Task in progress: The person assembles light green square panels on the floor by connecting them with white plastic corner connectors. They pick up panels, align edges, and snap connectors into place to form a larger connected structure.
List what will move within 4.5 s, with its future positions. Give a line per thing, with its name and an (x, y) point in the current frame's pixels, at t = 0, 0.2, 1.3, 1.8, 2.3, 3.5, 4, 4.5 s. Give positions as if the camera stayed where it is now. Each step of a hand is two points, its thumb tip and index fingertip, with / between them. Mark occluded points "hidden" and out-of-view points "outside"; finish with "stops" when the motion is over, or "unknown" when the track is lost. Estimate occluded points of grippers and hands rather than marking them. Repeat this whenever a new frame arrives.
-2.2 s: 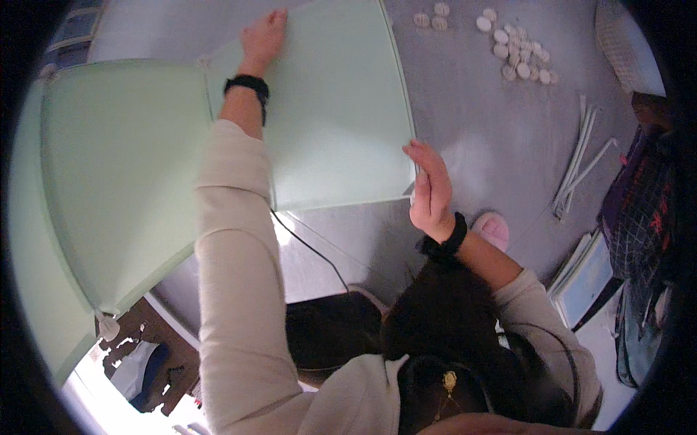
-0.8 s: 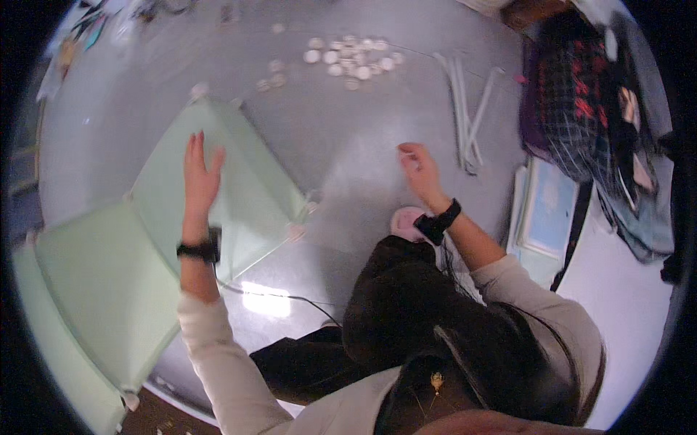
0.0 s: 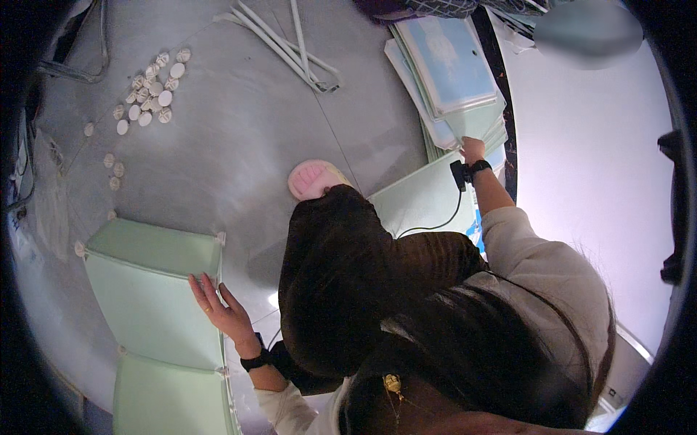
connected light green panel structure: (166, 381) (173, 396) (193, 418) (214, 401) outside stops
single light green square panel: (477, 120) (475, 121) (564, 146) (51, 116) (105, 329) (116, 347) (132, 359) (131, 352)
left hand: (219, 285)/(202, 273) (221, 286)/(211, 275) (260, 267)/(252, 269) (329, 300)/(322, 302) (190, 388)/(174, 357) (136, 377)/(128, 393) (144, 395)/(139, 416) (144, 386)/(144, 414)
right hand: (462, 144)/(464, 142) (468, 138)/(470, 143) (612, 179)/(604, 176) unknown

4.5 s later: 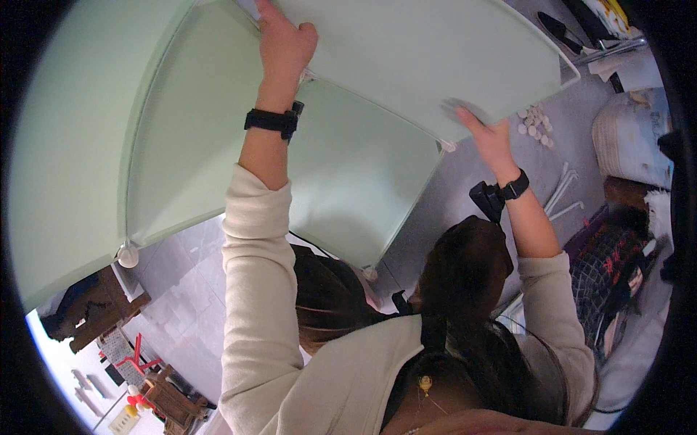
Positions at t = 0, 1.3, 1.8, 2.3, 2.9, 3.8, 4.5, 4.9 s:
connected light green panel structure: (198, 125) (198, 125) (198, 125) (198, 125) (198, 125) (218, 107) (216, 111) (214, 119)
single light green square panel: (425, 57) (411, 52) (405, 56) (407, 65) (457, 99) (357, 67) (359, 66) (372, 59)
left hand: (305, 24)/outside outside outside outside (530, 18)/(477, 19) (167, 23)/outside (216, 1)/outside outside
right hand: (459, 110)/(460, 98) (453, 116)/(452, 105) (451, 123)/(448, 115) (441, 125)/(443, 118) (442, 134)/(442, 122) (432, 125)/(425, 123) (514, 135)/(512, 87) (496, 104)/(492, 85)

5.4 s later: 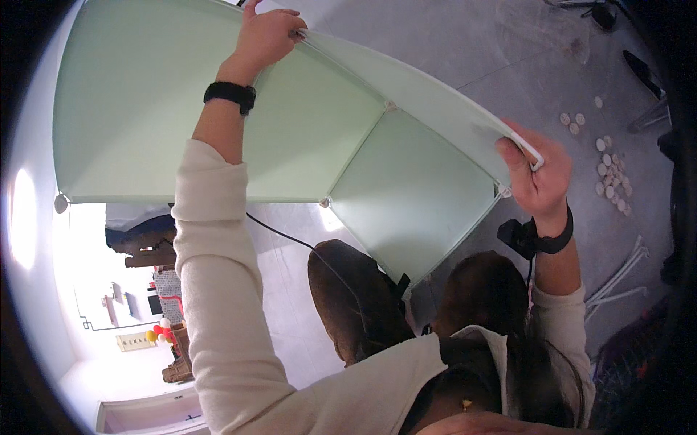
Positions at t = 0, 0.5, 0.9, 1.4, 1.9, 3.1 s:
connected light green panel structure: (305, 125) (303, 125) (302, 127) (299, 124) (272, 126) (269, 118)
single light green square panel: (425, 98) (423, 92) (420, 91) (410, 101) (406, 89) (367, 65)
left hand: (292, 37)/(300, 32) (296, 41)/(299, 30) (288, 40)/(296, 30) (287, 40)/(294, 32) outside outside
right hand: (498, 144)/(494, 126) (502, 139)/(500, 121) (502, 142)/(498, 124) (485, 158)/(479, 137) (499, 150)/(491, 132) (459, 126)/(444, 104)

